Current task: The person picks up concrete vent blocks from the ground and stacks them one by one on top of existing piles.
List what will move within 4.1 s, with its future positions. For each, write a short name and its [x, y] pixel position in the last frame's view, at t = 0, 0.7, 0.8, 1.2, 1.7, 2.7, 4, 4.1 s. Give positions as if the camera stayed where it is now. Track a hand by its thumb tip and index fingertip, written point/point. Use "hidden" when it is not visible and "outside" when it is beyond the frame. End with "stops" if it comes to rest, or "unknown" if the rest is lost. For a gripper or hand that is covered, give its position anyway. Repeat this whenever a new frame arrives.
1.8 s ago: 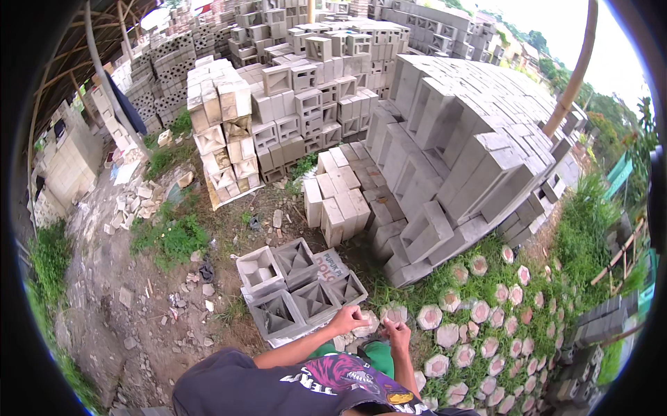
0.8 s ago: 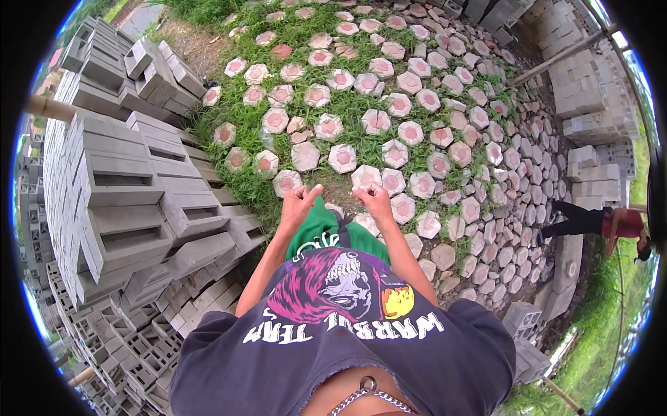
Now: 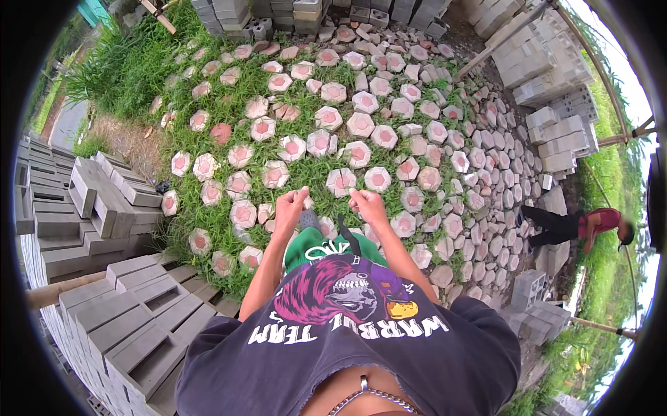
left hand: [306, 188]/[298, 208] [313, 113]/[320, 127] [320, 98]/[328, 111] [338, 53]/[344, 66] [343, 1]/[345, 10] outside [350, 19]/[345, 20] [350, 20]/[345, 20]
right hand: [352, 191]/[353, 205] [361, 116]/[359, 126] [368, 102]/[366, 110] [380, 71]/[376, 74] [375, 15]/[371, 21] outside [363, 20]/[367, 28] [363, 20]/[368, 28]

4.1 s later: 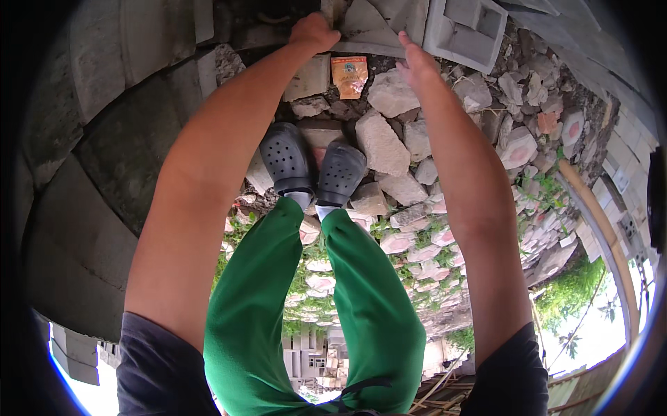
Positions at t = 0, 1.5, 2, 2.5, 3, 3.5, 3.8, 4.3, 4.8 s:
gray square concrete vent block with star pattern: [371, 25] outside outside outside outside outside outside outside [300, 414]
left hand: [339, 35]/[317, 26] outside/[256, 412] outside outside outside unknown
right hand: [399, 31]/[411, 50] outside outside outside outside/[223, 415] outside/[232, 409] [247, 412]/[247, 405] [278, 409]/[278, 402] [287, 406]/[288, 398]

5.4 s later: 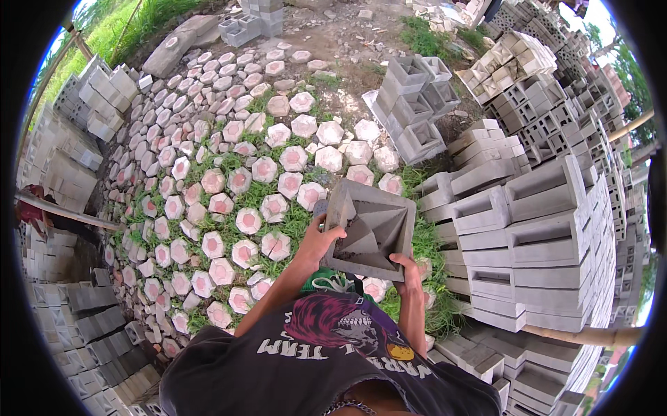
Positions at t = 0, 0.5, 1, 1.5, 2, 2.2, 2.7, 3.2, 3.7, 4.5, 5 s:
gray square concrete vent block with star pattern: [370, 230] [379, 141] [399, 89] [422, 66] [432, 65] [432, 69] [431, 90] [433, 94] [429, 97] stops
left hand: [343, 233]/[331, 217] [356, 149]/[346, 148] [382, 95]/[369, 101] [403, 76]/[390, 85] [410, 78]/[403, 88] [414, 81]/[408, 91] [407, 100]/[399, 115] [414, 110]/[412, 115] [414, 109]/[407, 111] [411, 109]/[402, 110] [406, 103]/[401, 106]
right hand: [393, 258]/[398, 241] [399, 182]/[402, 178] [416, 125]/[415, 126] [433, 100]/[432, 103] [436, 92]/[437, 104] [431, 97]/[435, 111] [428, 109]/[436, 122] [429, 111]/[440, 121] [423, 119]/[430, 124] [431, 113]/[429, 124] [428, 111]/[428, 121]

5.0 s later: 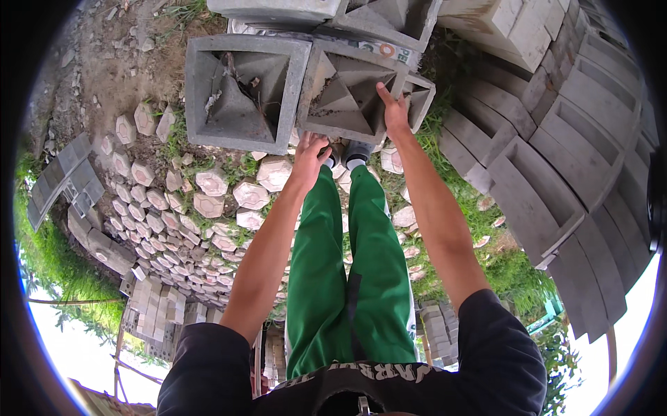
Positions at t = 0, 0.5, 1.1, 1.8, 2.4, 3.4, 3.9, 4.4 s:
gray square concrete vent block with star pattern: [352, 92] [349, 91] [356, 97] [362, 117] [362, 117] [362, 117] hidden hidden
left hand: [327, 138]/[320, 128] [269, 105]/[280, 90] [272, 99]/[286, 84] [316, 213]/[319, 213] [372, 223]/[387, 206] [415, 317]/[404, 310] [436, 336]/[440, 336] [427, 350]/[428, 347]
right hand: [379, 84]/[387, 81] [369, 91]/[380, 79] [372, 92]/[387, 78] [391, 184]/[382, 185] [515, 222]/[505, 213] [420, 325]/[409, 324] [407, 337]/[400, 334] [382, 352]/[376, 348]

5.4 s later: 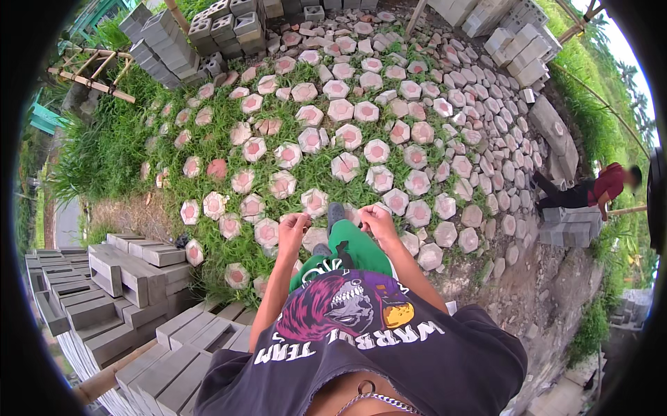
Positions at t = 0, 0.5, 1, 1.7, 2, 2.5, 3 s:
left hand: [303, 215]/[308, 221] [267, 137]/[266, 149] [264, 98]/[256, 101] [260, 41]/[264, 45] [249, 18]/[257, 27] outside/[281, 1] outside/[296, 0]
right hand: [361, 211]/[360, 214] [328, 125]/[334, 135] [312, 84]/[320, 85] [294, 35]/[293, 44] [293, 15]/[293, 19] outside/[308, 1] outside

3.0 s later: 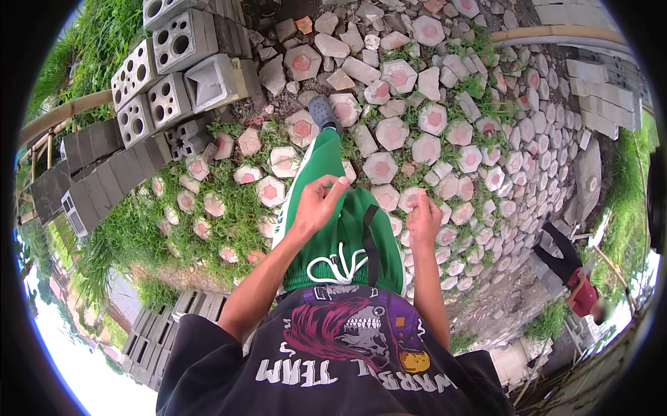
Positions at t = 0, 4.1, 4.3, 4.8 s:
light gray concrete vent block with rectangular openings: hidden [297, 197] [291, 239] [281, 269]
left hand: [339, 180]/[343, 190] [327, 197]/[324, 202] [316, 237]/[318, 238] [298, 256]/[315, 251]
right hand: [423, 191]/[411, 206] [285, 178]/[267, 174] [274, 223]/[257, 220] [259, 265]/[256, 263]

